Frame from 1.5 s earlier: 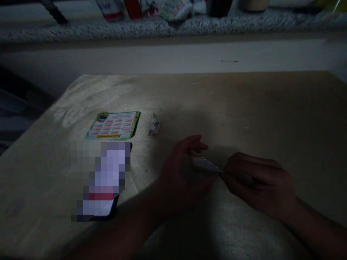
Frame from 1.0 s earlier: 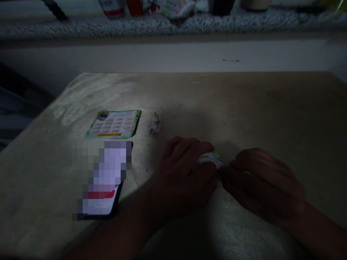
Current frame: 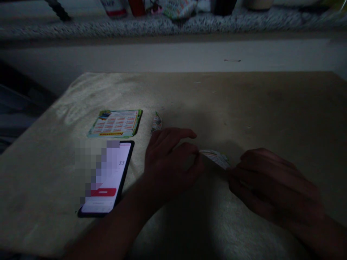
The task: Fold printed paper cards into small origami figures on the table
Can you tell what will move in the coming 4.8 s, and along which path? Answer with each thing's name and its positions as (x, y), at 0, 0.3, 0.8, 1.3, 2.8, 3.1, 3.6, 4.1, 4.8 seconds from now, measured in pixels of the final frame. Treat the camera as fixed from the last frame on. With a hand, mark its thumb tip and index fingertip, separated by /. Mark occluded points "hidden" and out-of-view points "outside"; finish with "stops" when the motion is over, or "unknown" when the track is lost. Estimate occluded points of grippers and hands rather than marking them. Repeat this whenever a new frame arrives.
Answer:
printed paper card folded into a triangle: (216, 159) (217, 160) (216, 189) (221, 190) (219, 174) (219, 173) (223, 177) (220, 173) (216, 189)
left hand: (198, 152)/(198, 156) (188, 149)/(189, 151) (222, 182)/(215, 182) (217, 184)/(212, 187) (221, 177)/(220, 174) (217, 174)/(217, 168) (217, 174)/(221, 176) (209, 171)/(214, 171) (221, 170)/(216, 173)
right hand: (231, 176)/(232, 180) (235, 171)/(232, 174) (225, 182)/(232, 190) (233, 176)/(238, 183) (223, 168)/(224, 172) (223, 170)/(224, 172) (226, 170)/(225, 174) (230, 163)/(230, 168) (224, 175)/(226, 179)

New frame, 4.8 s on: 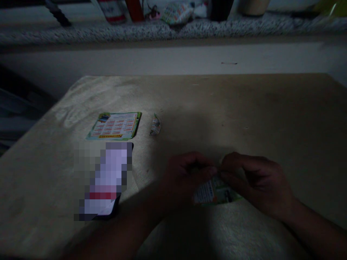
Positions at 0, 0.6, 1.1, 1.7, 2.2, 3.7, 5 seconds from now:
printed paper card folded into a triangle: (214, 190) (210, 181) (209, 178) (204, 177) (204, 176) (206, 174) (206, 174)
left hand: (218, 171)/(213, 174) (211, 164)/(205, 167) (210, 159)/(207, 164) (200, 172)/(205, 168) (189, 183)/(201, 175) (200, 176)/(194, 178) (206, 175)/(196, 175)
right hand: (221, 176)/(223, 180) (223, 175)/(229, 183) (219, 168)/(226, 178) (217, 181)/(210, 175) (216, 184)/(209, 177) (213, 173)/(212, 175) (212, 172)/(212, 174)

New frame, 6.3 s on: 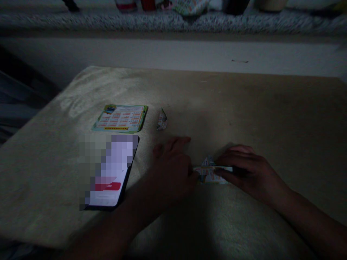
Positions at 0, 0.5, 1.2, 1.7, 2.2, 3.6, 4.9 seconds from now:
printed paper card folded into a triangle: (210, 171) (213, 171) (214, 168) (213, 164) (218, 158) (223, 172) (228, 166)
left hand: (195, 173)/(190, 176) (190, 174)/(188, 176) (207, 174)/(205, 160) (208, 168)/(207, 160) (217, 165)/(207, 160) (226, 174)/(218, 174) (216, 167)/(211, 167)
right hand: (218, 171)/(217, 167) (228, 171)/(223, 160) (226, 173)/(220, 161) (219, 169)/(215, 160) (221, 166)/(223, 149) (226, 178)/(227, 179) (227, 169)/(227, 164)

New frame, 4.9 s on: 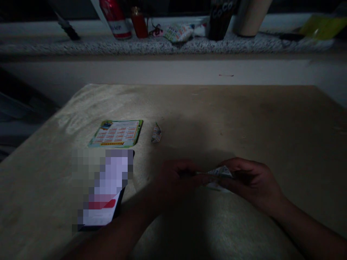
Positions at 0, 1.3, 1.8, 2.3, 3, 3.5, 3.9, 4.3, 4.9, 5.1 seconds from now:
printed paper card folded into a triangle: (219, 177) (223, 167) (223, 168) (219, 171) (220, 182) (219, 186) (221, 186) (220, 186) stops
left hand: (208, 178)/(204, 179) (205, 171)/(202, 165) (207, 171)/(203, 173) (203, 174)/(199, 184) (212, 195)/(199, 209) (208, 191)/(195, 203) (217, 197)/(201, 210) (207, 190)/(198, 202) (211, 186)/(204, 197) (215, 185)/(208, 192)
right hand: (218, 180)/(218, 175) (220, 169)/(232, 164) (220, 172)/(230, 165) (217, 176)/(226, 166) (217, 190)/(222, 172) (218, 194)/(223, 175) (218, 195)/(223, 175) (219, 193)/(224, 177) (216, 189)/(222, 175) (212, 194)/(218, 179)

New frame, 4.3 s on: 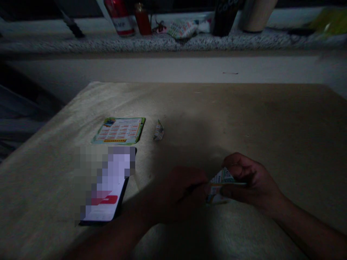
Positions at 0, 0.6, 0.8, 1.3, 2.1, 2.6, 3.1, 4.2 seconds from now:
printed paper card folded into a triangle: (222, 185) (222, 182) (221, 183) (216, 183) (211, 171) (209, 171) (209, 175) (208, 183)
left hand: (209, 189)/(199, 201) (214, 185)/(206, 196) (218, 184)/(210, 191) (214, 174)/(209, 187) (212, 175)/(213, 171) (211, 176)/(209, 172) (215, 180)/(214, 179) (215, 185)/(212, 188)
right hand: (221, 192)/(227, 176) (218, 188)/(224, 174) (214, 193)/(221, 178) (213, 190)/(218, 173) (223, 172)/(228, 159) (231, 174)/(229, 173) (226, 179)/(223, 176) (224, 186)/(221, 193)

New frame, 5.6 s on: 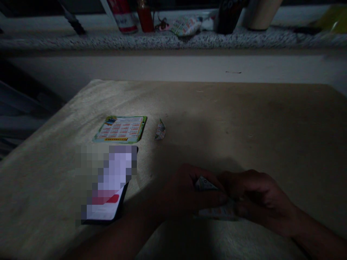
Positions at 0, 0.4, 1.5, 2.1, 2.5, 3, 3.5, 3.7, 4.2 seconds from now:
printed paper card folded into a triangle: (213, 198) (212, 191) (210, 186) (215, 161) (214, 165) (214, 161) (206, 163) (207, 166) (200, 154)
left hand: (228, 202)/(226, 201) (226, 192)/(222, 194) (221, 189)/(219, 190) (204, 162)/(201, 155) (201, 163)/(197, 156) (201, 175)/(199, 155) (199, 175)/(203, 160) (199, 179)/(203, 160) (201, 154)/(203, 155)
right hand: (233, 210)/(243, 216) (233, 190)/(239, 199) (229, 187)/(232, 193) (237, 163)/(234, 168) (234, 164)/(233, 176) (231, 161)/(232, 173) (219, 160)/(221, 175) (216, 163)/(218, 177) (211, 163)/(213, 168)

